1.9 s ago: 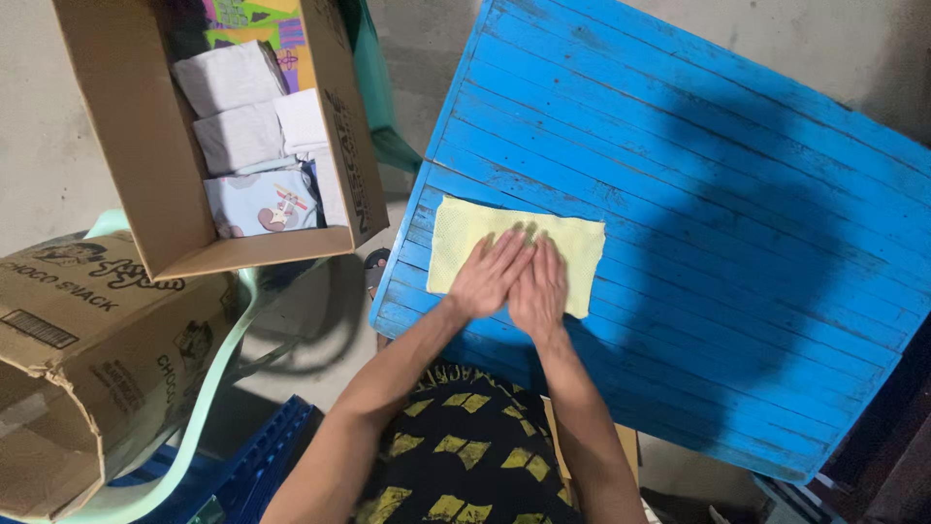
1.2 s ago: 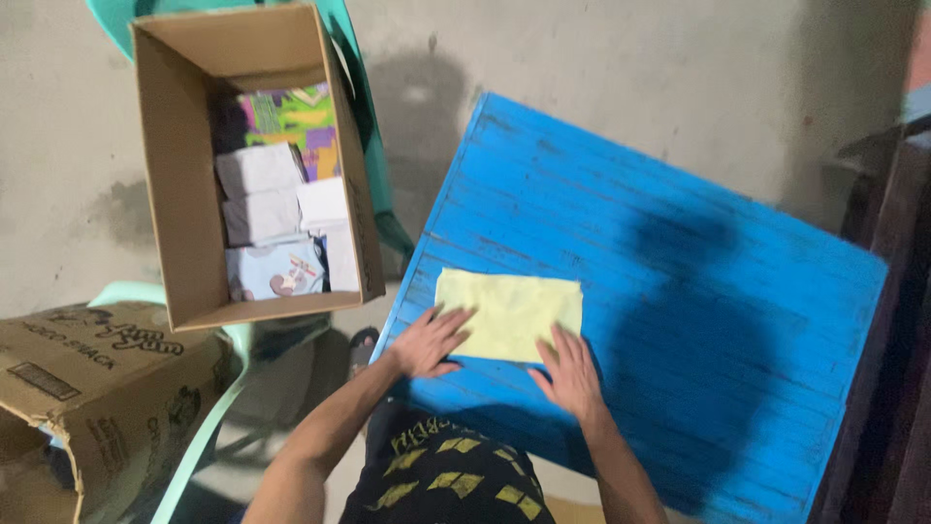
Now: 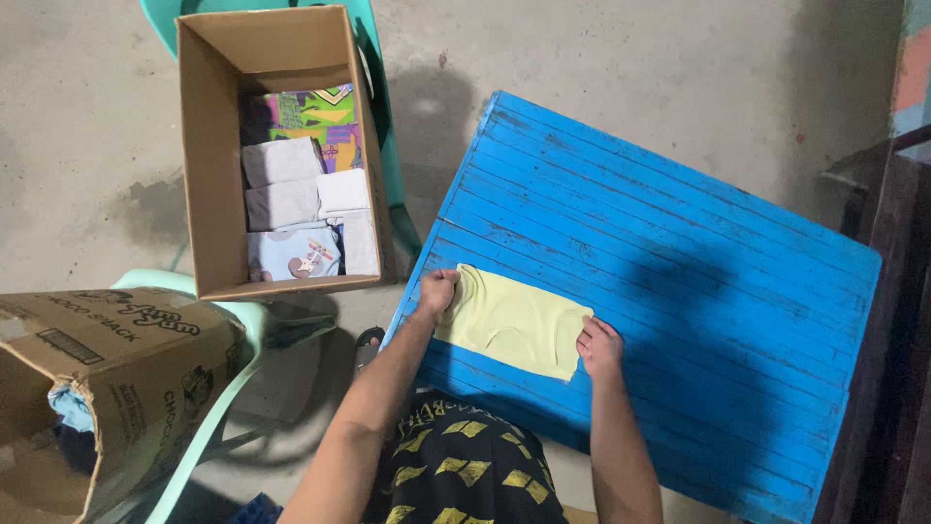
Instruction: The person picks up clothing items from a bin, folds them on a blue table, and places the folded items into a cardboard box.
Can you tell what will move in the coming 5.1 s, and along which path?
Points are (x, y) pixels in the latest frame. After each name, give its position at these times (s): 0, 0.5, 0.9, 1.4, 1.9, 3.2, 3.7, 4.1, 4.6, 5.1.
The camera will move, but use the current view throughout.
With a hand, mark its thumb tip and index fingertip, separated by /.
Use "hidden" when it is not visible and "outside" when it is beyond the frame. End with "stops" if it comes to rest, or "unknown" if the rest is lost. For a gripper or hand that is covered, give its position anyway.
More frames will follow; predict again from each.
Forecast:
pale yellow shirt: (515, 322) (521, 325) (540, 299) (504, 325) (450, 290) (467, 317) (468, 326) (405, 292) (305, 243) (315, 131)
left hand: (462, 269)/(462, 272) (486, 273)/(483, 281) (534, 309)/(530, 297) (508, 291)/(507, 291) (417, 251)/(430, 252) (436, 303)/(429, 309) (442, 321)/(438, 274) (400, 276)/(410, 263) (263, 280)/(255, 243) (232, 264)/(243, 254)
right hand: (582, 314)/(587, 309) (575, 306)/(575, 309) (532, 316)/(529, 310) (545, 346)/(549, 326) (477, 293)/(467, 276) (491, 319)/(501, 332) (471, 331)/(484, 330) (443, 276)/(447, 262) (328, 243)/(327, 241) (314, 144)/(306, 120)

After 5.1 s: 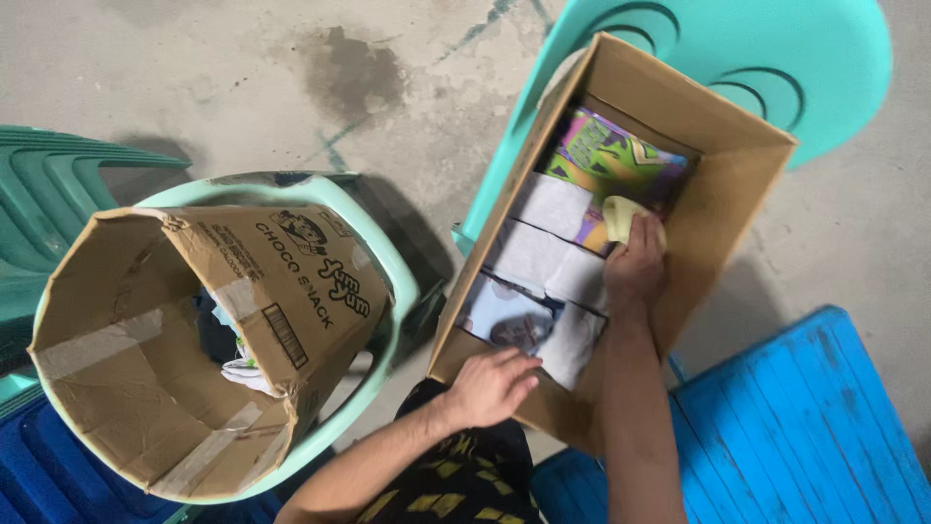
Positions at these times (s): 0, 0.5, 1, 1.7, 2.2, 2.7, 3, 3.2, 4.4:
pale yellow shirt: (628, 221) (613, 227) (602, 235) (601, 322) stops
white shirt with green trim: (244, 364) (244, 364) (244, 364) (244, 364) (244, 364) (244, 364) (244, 364) (277, 384) outside
worn Choco Snack cardboard box: (204, 342) (204, 342) (204, 342) (204, 342) (204, 342) (265, 370) (259, 369) (258, 359) (210, 369)
left hand: (530, 381)/(534, 362) (527, 377)/(533, 357) (537, 379)/(540, 358) (507, 470)/(503, 436) outside/(323, 513) (254, 516)/(253, 494) (244, 518)/(242, 483) (242, 512)/(243, 488) (324, 515)/(335, 492)
right hand: (626, 244)/(638, 217) (612, 222)/(633, 227) (587, 239)/(643, 233) (582, 467)/(622, 430) outside/(403, 488) (233, 365)/(243, 350) (297, 364)/(319, 354) (310, 346)/(338, 347) outside

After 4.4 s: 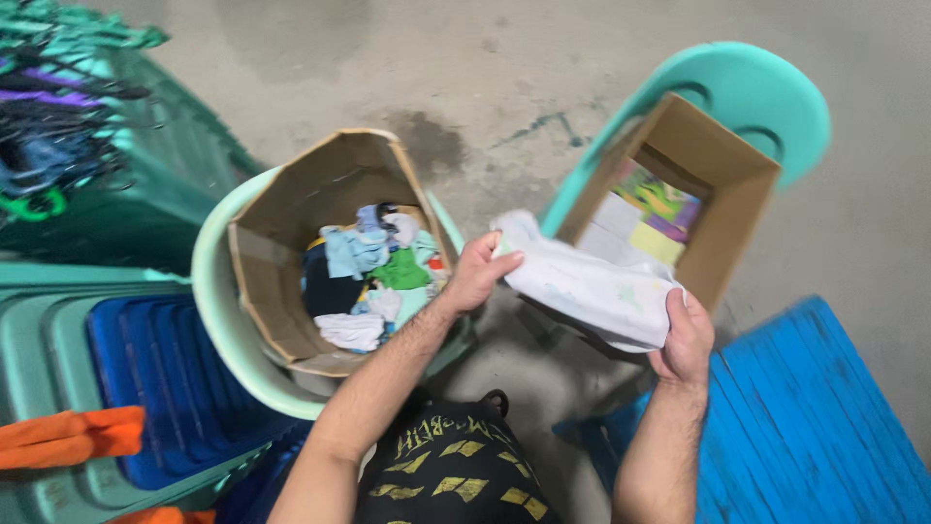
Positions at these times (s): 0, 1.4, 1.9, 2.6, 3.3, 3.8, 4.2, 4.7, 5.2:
white shirt with green trim: (589, 288) (812, 486) (741, 458) (818, 425) (807, 480) (786, 467) (806, 462) (825, 467) (847, 465)
left hand: (520, 258)/(523, 250) (793, 402)/(796, 405) (788, 442)/(789, 441) (833, 434)/(815, 427) (812, 448)/(798, 447) (822, 438)/(814, 430) (787, 404)/(776, 395) (807, 361)/(792, 357) (758, 360)/(764, 355)
right hand: (677, 291)/(652, 280) outside (794, 488)/(786, 493) (818, 457)/(831, 459) (797, 469)/(796, 465) (783, 468)/(791, 457) (801, 507)/(804, 494) (810, 498)/(821, 485) outside/(880, 504)

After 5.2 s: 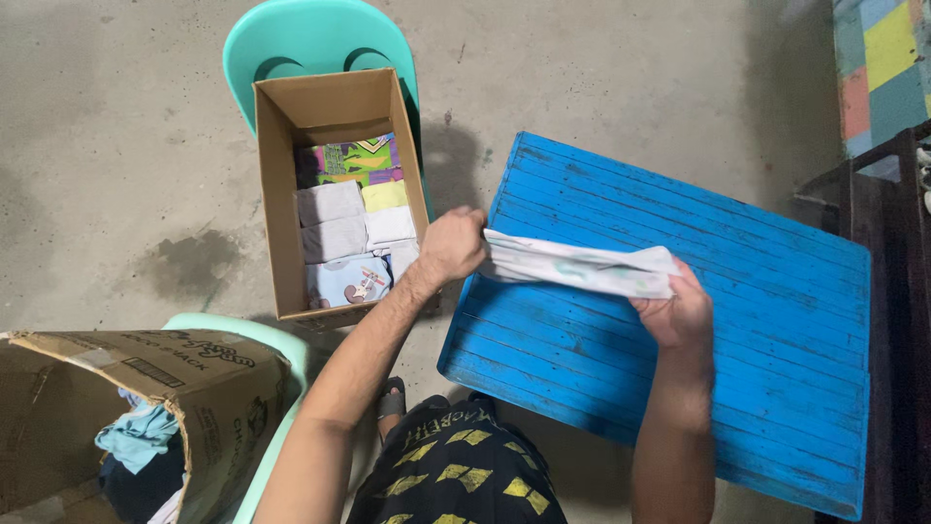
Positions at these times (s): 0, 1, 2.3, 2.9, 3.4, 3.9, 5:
white shirt with green trim: (575, 266) (567, 271) (544, 265) (609, 333) (562, 263) (422, 420) outside
left hand: (476, 238)/(478, 229) (477, 224)/(476, 219) (565, 275)/(568, 238) (561, 323)/(575, 342) (481, 325)/(479, 319) (408, 486)/(384, 451) outside
right hand: (668, 275)/(656, 256) (680, 281)/(678, 273) (540, 278)/(530, 258) (691, 257)/(669, 285) (653, 221)/(641, 211) (436, 405)/(417, 398) outside

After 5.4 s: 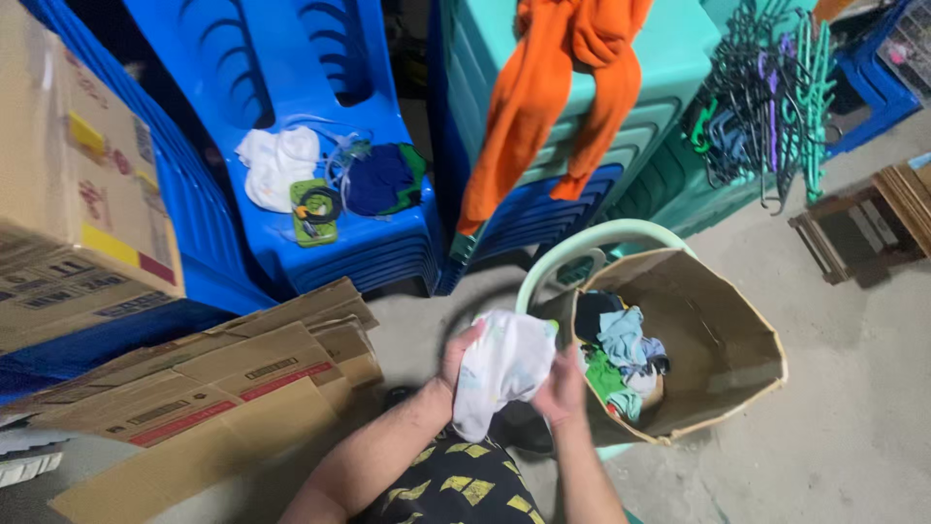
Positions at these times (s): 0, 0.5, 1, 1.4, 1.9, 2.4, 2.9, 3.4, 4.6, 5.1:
white shirt with green trim: (503, 364) (545, 327) (546, 307) (561, 306) (607, 236) (455, 112) stops
blue cartoon-print tank top: (653, 351) (653, 351) (653, 351) (653, 351) (653, 351) (653, 351) (653, 351) (653, 351) (654, 329) (648, 378)
worn Choco Snack cardboard box: (669, 346) (669, 346) (669, 346) (669, 346) (669, 346) (669, 346) (636, 367) (630, 377) (652, 372) (611, 355)
left hand: (464, 311)/(527, 322) (486, 314)/(517, 305) (473, 282)/(470, 294) (480, 278)/(487, 263) (512, 217)/(521, 193) (521, 65)/outside (547, 367)/(544, 363) (569, 368)/(576, 365) (587, 352)/(587, 343) (672, 360)/(678, 369)
right hand: (572, 342)/(528, 331) (625, 324)/(592, 302) (620, 282)/(605, 287) (651, 286)/(636, 266) (691, 261)/(694, 230) (710, 95)/(760, 63) (644, 376)/(645, 372) (569, 356)/(579, 363) (670, 339)/(662, 335) (575, 434)/(553, 408)

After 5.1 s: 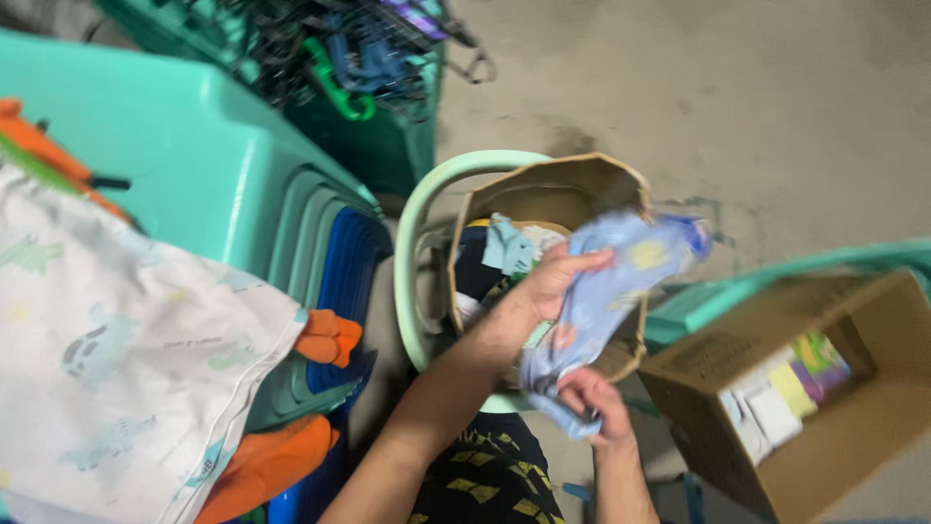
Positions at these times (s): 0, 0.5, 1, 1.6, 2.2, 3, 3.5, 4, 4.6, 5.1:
blue cartoon-print tank top: (604, 298) (654, 442) outside outside outside outside outside outside outside outside
left hand: (603, 255)/(612, 251) (703, 447)/(682, 448) outside outside outside outside outside outside outside outside
right hand: (605, 392)/(570, 383) (647, 506)/(682, 475) outside outside outside outside outside outside outside outside

